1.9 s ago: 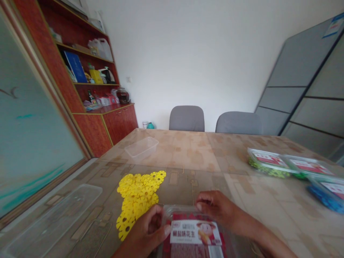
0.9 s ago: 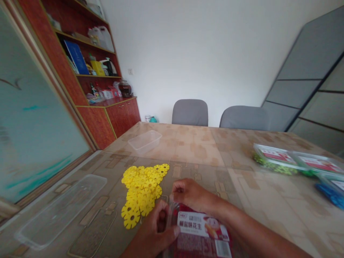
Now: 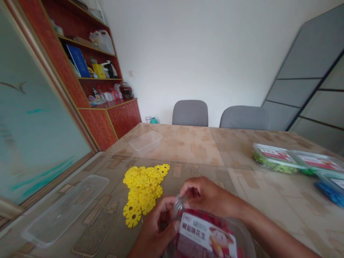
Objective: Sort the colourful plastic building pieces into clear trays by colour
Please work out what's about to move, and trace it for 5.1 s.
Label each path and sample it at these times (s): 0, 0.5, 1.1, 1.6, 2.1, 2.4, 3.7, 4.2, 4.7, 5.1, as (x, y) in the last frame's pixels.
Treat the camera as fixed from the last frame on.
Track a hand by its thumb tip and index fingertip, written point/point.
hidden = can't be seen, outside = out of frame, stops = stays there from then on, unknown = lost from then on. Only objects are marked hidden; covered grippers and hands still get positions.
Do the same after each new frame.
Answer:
clear tray for red pieces: (209, 239) (199, 238) (202, 232) (199, 224) (194, 220) (194, 214) (195, 216) (195, 216) (182, 212) (146, 186)
clear lid with peanut label: (207, 237) (204, 235) (206, 231) (203, 225) (197, 221) (196, 213) (137, 161) (107, 176) (56, 203) (56, 203)
bunch of red building pieces: (205, 237) (198, 238) (201, 232) (198, 227) (192, 223) (192, 215) (195, 216) (195, 216) (183, 211) (146, 183)
left hand: (180, 221)/(180, 206) (178, 214)/(177, 203) (180, 217)/(178, 216) (177, 209)/(169, 210) (170, 204)/(168, 205) (168, 212)/(172, 199) (112, 172)/(107, 167) unknown
right hand: (183, 206)/(181, 205) (183, 198)/(182, 201) (187, 194)/(187, 199) (197, 201)/(190, 193) (193, 201)/(210, 206) (191, 187)/(205, 193) (207, 173)/(204, 175) (207, 186)/(216, 197) (197, 188)/(203, 200) (185, 172)/(181, 178)

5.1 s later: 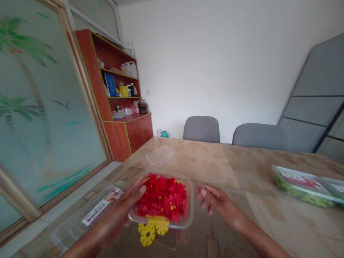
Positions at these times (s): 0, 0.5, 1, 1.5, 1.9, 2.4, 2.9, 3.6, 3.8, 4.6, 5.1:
clear tray for red pieces: (162, 201) (141, 180) (145, 178) (138, 173) (138, 170) (186, 163) (181, 165) (164, 158) stops
bunch of red building pieces: (162, 199) (146, 180) (153, 189) (155, 201) stops
empty clear tray: (160, 156) (160, 156) (160, 156) (160, 156) (160, 156) (160, 156) (162, 154) (144, 154) (143, 154) (146, 155) (146, 155)
left hand: (144, 184)/(150, 175) (135, 183)/(134, 166) (137, 191)/(139, 172) (129, 188)/(127, 170) (125, 172)/(122, 159) (175, 158)/(175, 158) (162, 162)/(163, 157) (146, 162)/(145, 158) (146, 162)/(144, 158) (223, 209)/(234, 207) (265, 257)/outside
right hand: (201, 190)/(196, 197) (176, 185)/(176, 178) (167, 180)/(162, 177) (170, 185)/(159, 180) (181, 184)/(174, 179) (200, 172)/(199, 167) (192, 170)/(193, 162) (169, 168)/(168, 155) (169, 169)/(168, 157) (293, 189)/(283, 188) (324, 200)/(313, 188)

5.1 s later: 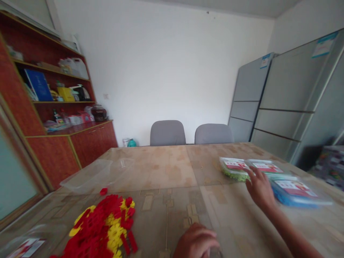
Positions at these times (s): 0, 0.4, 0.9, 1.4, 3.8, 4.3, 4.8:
clear tray for lime green pieces: (235, 170) (235, 169) (221, 180) (180, 247) outside (174, 254) (152, 243)
clear lid with red and white label: (235, 164) (235, 164) (221, 174) (178, 241) (166, 252) (202, 208) (183, 218)
bunch of lime green building pieces: (235, 174) (231, 174) (218, 187) (180, 243) hidden outside (148, 245)
left hand: (209, 248)/(221, 249) (213, 249)/(222, 252) (197, 222)/(196, 203) (147, 247)/(151, 217) unknown
right hand: (248, 178)/(243, 170) (240, 173)/(235, 169) (229, 190)/(223, 185) outside (147, 217)/(152, 230) (195, 158)/(194, 166) (173, 178)/(173, 180)

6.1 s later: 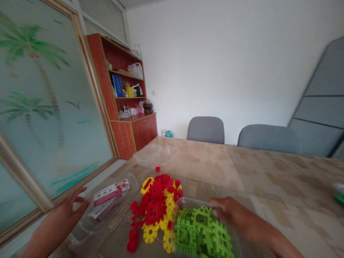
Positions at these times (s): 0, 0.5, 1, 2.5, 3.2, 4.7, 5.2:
clear tray for lime green pieces: (203, 231) (195, 240) (153, 189) (181, 177) (215, 162) (186, 156) (186, 156)
bunch of lime green building pieces: (202, 232) (194, 242) (151, 185) (175, 197) stops
right hand: (211, 210)/(219, 223) (206, 218)/(217, 236) (203, 203)/(195, 204) (200, 188)/(194, 182) (222, 164)/(222, 165) outside unknown

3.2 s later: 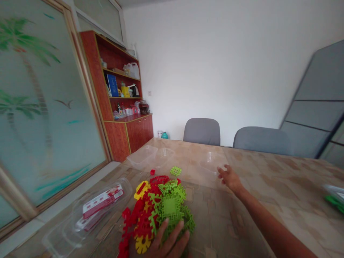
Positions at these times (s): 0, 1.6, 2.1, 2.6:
clear tray for lime green pieces: (212, 164) (182, 159) stops
right hand: (218, 167)/(219, 167) outside unknown

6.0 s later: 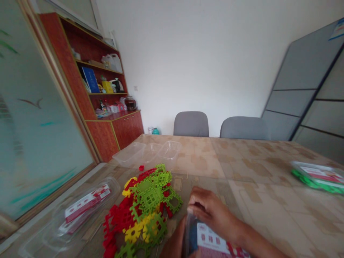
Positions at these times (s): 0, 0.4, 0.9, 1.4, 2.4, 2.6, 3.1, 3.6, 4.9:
clear tray for blue pieces: (215, 242) (220, 243) (216, 236) (214, 227) (214, 227) (214, 227) (196, 234) (169, 237) (119, 177)
clear lid with red and white label: (216, 239) (223, 240) (250, 220) (209, 237) (101, 179) (108, 177) (108, 177) (108, 177) hidden
bunch of blue building pieces: (207, 245) (212, 245) (215, 238) (214, 235) (211, 230) (211, 230) (195, 237) (169, 241) (128, 193)
left hand: (198, 250)/(189, 211) (195, 251)/(194, 216) outside/(199, 232) (190, 242)/(188, 205) (85, 175)/(83, 170) (86, 175)/(87, 170) (148, 238)/(162, 215) (133, 223)/(153, 207) (109, 193)/(116, 172)
right hand: (187, 206)/(193, 216) (204, 208)/(208, 217) (228, 184)/(225, 188) (202, 213)/(205, 225) (212, 199)/(212, 203) (219, 206)/(218, 207) (201, 221)/(208, 236) (196, 218)/(185, 221) (182, 205)/(177, 206)

